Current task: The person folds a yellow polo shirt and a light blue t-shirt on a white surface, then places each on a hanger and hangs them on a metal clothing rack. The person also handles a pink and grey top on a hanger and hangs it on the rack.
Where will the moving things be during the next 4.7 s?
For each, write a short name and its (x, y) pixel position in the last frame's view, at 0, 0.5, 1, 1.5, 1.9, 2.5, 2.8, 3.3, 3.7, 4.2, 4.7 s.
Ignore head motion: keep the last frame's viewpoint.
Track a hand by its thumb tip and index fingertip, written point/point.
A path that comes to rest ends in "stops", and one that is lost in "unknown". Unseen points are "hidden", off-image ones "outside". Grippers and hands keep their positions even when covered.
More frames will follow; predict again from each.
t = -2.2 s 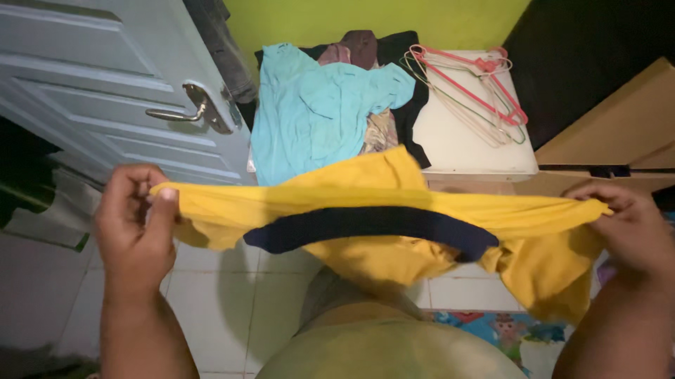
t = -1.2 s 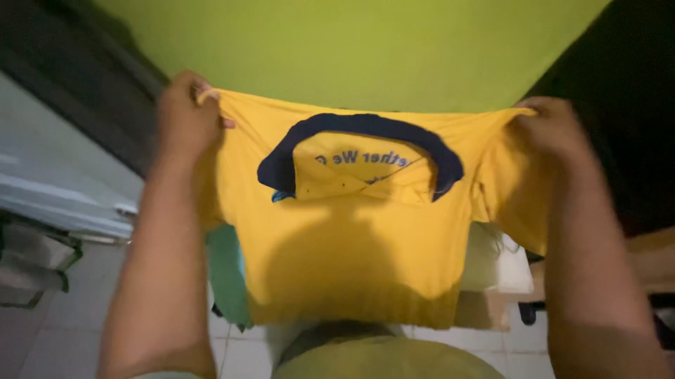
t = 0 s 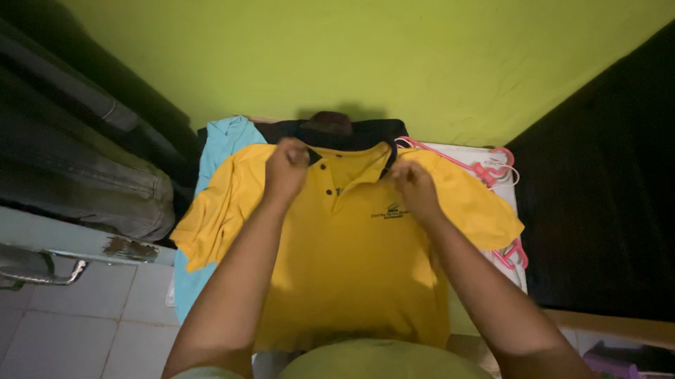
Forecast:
yellow polo shirt with navy collar: (346, 244) (339, 247) (333, 250) (337, 253) (344, 253) (350, 240) (353, 241) (362, 248) (358, 244) (356, 242) (359, 247)
left hand: (300, 156)/(298, 150) (330, 199)/(327, 197) (327, 202)/(324, 201) (326, 206)/(321, 185) (329, 215)/(326, 200) (266, 257)/(252, 236) (252, 265)/(244, 268) (245, 270)/(239, 272) (265, 310)/(269, 312) (277, 330)/(276, 320) (243, 307)/(247, 298)
right hand: (394, 169)/(395, 169) (339, 197)/(346, 200) (332, 203)/(344, 206) (333, 208)/(336, 198) (343, 203)/(339, 194) (415, 222)/(419, 216) (458, 241)/(467, 242) (497, 240)/(500, 247) (467, 284)/(470, 286) (453, 296)/(452, 296) (500, 274)/(494, 275)

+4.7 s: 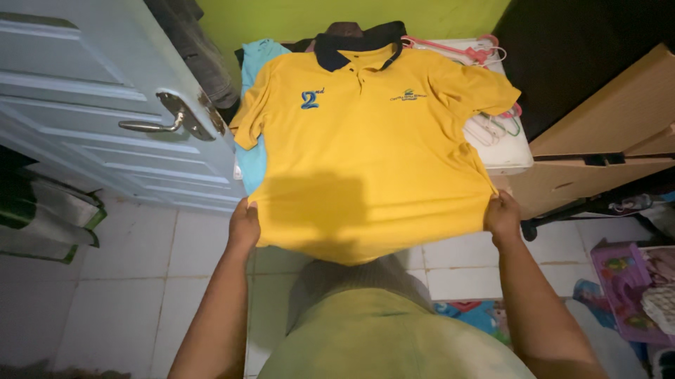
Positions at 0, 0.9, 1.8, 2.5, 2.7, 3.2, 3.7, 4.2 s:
yellow polo shirt with navy collar: (367, 156) (337, 174) stops
left hand: (250, 204)/(254, 198) (241, 241)/(235, 239) (291, 162)/(270, 132) (277, 132)/(266, 100) (257, 109)/(239, 81) (279, 108)/(273, 79) (329, 135)/(328, 103) (330, 133)/(331, 102)
right hand: (492, 193)/(485, 195) (465, 224)/(466, 227) (379, 160)/(388, 129) (381, 159)/(389, 131) (382, 160)/(390, 133) (386, 159)/(393, 135) (376, 154)/(388, 129) (397, 134)/(412, 106)

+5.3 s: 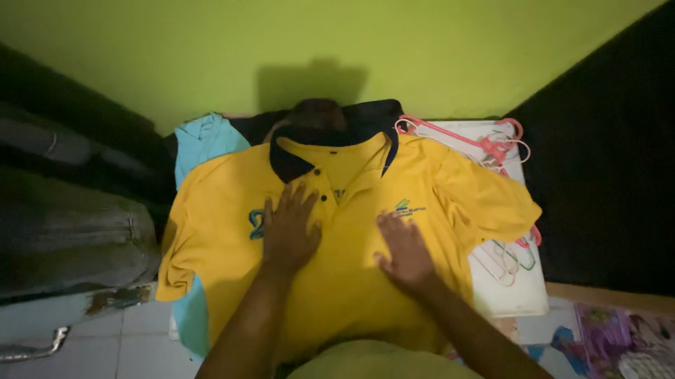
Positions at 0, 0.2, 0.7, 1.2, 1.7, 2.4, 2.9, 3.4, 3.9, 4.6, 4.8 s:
left hand: (318, 224)/(314, 191) (323, 242)/(312, 208) (213, 334)/(185, 311) (234, 347)/(221, 315) (238, 348)/(195, 321) (242, 349)/(204, 317) (242, 345)/(207, 310) (244, 342)/(210, 306) stops
right hand: (372, 260)/(374, 222) (379, 249)/(383, 213) (371, 250)/(371, 213) (371, 256)/(369, 219) (282, 367)/(266, 329) (322, 316)/(329, 280) outside (371, 334)/(382, 301) outside (418, 286)/(431, 257) (410, 273)/(424, 248)

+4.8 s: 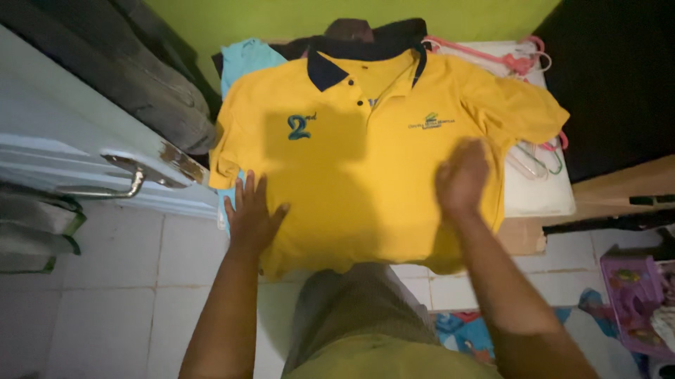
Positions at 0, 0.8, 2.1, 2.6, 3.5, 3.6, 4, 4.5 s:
pale pink wire hanger: (524, 73) (524, 73) (552, 100) (661, 23) (421, 17) (415, 12) (417, 9) outside
left hand: (288, 208)/(262, 178) (289, 202)/(268, 170) (309, 163)/(292, 140) (352, 61)/(343, 61) (353, 46)/(354, 42) (348, 43)/(350, 39) (344, 46)/(343, 47) (370, 40)/(366, 8)
right hand: (438, 168)/(453, 143) (462, 165)/(468, 146) (560, 145)/(565, 142) (659, 127)/(665, 128) (429, 88)/(431, 95) (446, 86)/(446, 94) (491, 111)/(487, 102) (442, 80)/(440, 62)

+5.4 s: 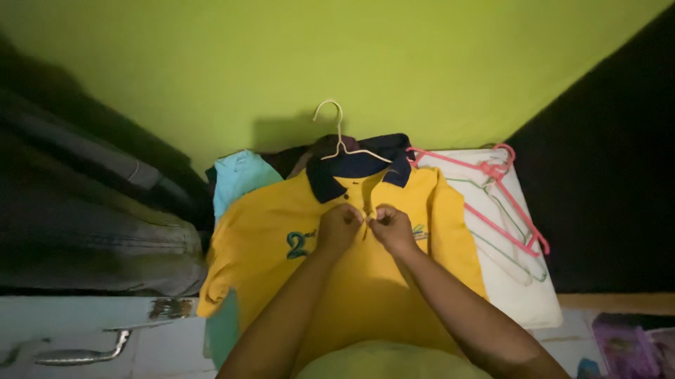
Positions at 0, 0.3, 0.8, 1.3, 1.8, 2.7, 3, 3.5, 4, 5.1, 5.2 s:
yellow polo shirt with navy collar: (353, 268) (367, 266) (376, 267) (385, 273) (385, 278) (379, 283) (381, 283) (379, 285) (378, 283) (391, 283) (393, 279)
left hand: (359, 218)/(357, 218) (377, 213)/(373, 203) (384, 217)/(386, 202) (376, 207)/(381, 200) (376, 209)/(374, 202) (377, 214)/(375, 211) (373, 228)/(373, 224) (387, 219)/(378, 210) (386, 219)/(377, 208) (374, 197)/(363, 179) (373, 200)/(353, 164)
right hand: (370, 221)/(374, 224) (381, 214)/(386, 219) (387, 222)/(391, 216) (393, 228)/(388, 216) (393, 228)/(401, 223) (392, 213)/(398, 218) (389, 217)/(400, 222) (393, 224)/(395, 223) (387, 222)/(394, 227) (407, 214)/(408, 209) (406, 216)/(409, 207)

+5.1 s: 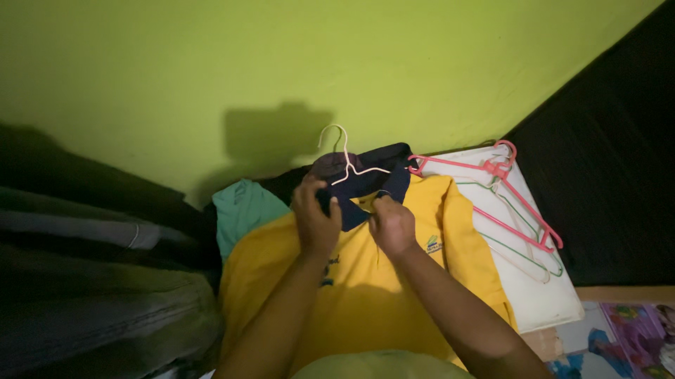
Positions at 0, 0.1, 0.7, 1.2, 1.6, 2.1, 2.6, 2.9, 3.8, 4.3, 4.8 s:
yellow polo shirt with navy collar: (364, 282) (365, 278) (390, 270) (383, 261) (413, 278) (476, 270) (558, 251) (527, 262) (542, 254) (537, 222) (517, 116)
pale pink wire hanger: (351, 171) (351, 171) (391, 177) (360, 135) (473, 158) (564, 185) (554, 128) (585, 120) (619, 112) (611, 66) outside
left hand: (338, 200)/(326, 183) (337, 203)/(314, 169) (363, 199)/(359, 180) (379, 182)/(377, 165) (399, 198)/(399, 190) (404, 134)/(403, 154) (451, 150)/(463, 133) (466, 137)/(471, 135) (466, 131)/(470, 132) (453, 107)/(456, 108) outside
right hand: (372, 213)/(373, 208) (371, 215)/(374, 206) (495, 192)/(498, 178) (540, 238)/(546, 231) (629, 285)/(645, 293) outside outside outside outside outside outside

